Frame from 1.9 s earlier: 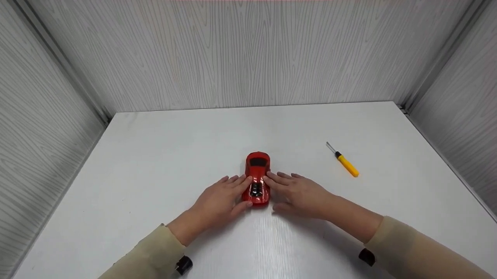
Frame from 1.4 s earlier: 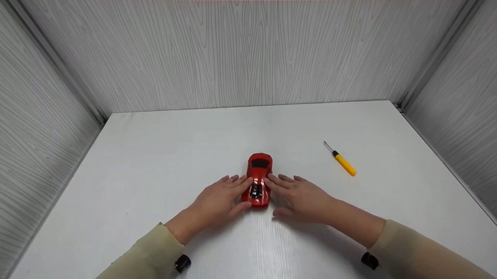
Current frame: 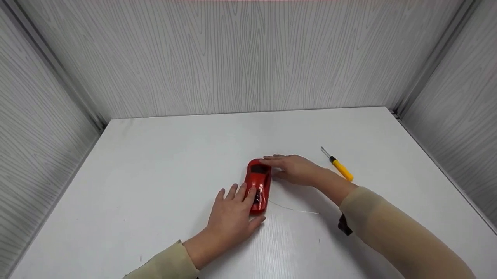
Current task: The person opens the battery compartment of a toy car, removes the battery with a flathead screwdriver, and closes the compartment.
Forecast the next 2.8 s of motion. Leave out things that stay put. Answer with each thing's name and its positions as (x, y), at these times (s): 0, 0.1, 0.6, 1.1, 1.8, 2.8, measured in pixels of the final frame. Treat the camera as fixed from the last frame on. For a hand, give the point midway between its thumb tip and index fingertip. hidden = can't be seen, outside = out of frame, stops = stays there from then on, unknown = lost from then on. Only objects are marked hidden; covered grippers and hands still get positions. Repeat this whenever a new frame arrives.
left hand: (256, 199) (255, 199) (245, 194) (242, 190) (243, 190) (234, 192)
right hand: (263, 166) (264, 167) (271, 173) (279, 182) (286, 193) (280, 191)

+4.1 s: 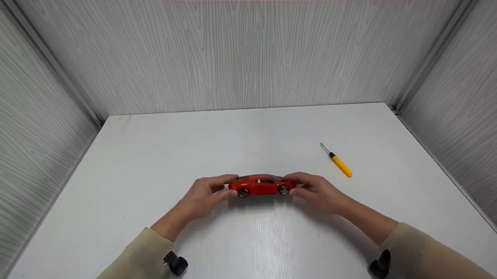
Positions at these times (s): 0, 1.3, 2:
left hand: (234, 182) (234, 169) (235, 171)
right hand: (283, 182) (288, 172) (289, 172)

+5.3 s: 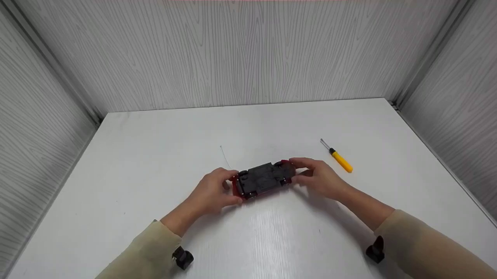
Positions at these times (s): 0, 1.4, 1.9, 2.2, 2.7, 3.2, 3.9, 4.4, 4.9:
red toy car: (263, 180) (267, 186) (267, 186) (267, 187) (266, 186) (266, 187) (273, 192) stops
black battery cover: (264, 177) (268, 184) (267, 184) (267, 185) (266, 184) (267, 184) (273, 189) stops
left hand: (239, 184) (253, 204) (252, 204) (251, 202) (250, 191) (255, 193) (263, 198) stops
right hand: (287, 167) (281, 157) (280, 157) (281, 157) (286, 163) (281, 175) (280, 179) stops

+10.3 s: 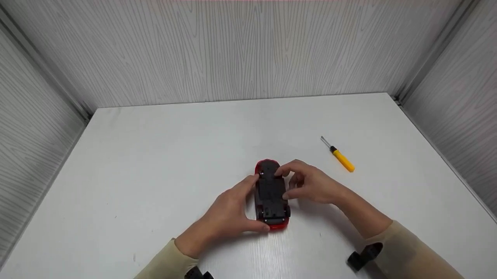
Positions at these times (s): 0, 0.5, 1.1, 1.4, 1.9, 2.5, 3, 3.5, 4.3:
black battery cover: (271, 189) (271, 189) (271, 189) (271, 189) (271, 189) (271, 189) (274, 179) (296, 163) (305, 163)
right hand: (277, 183) (277, 181) (276, 179) (276, 178) (277, 177) (276, 176) (282, 164) (301, 151) (309, 151)

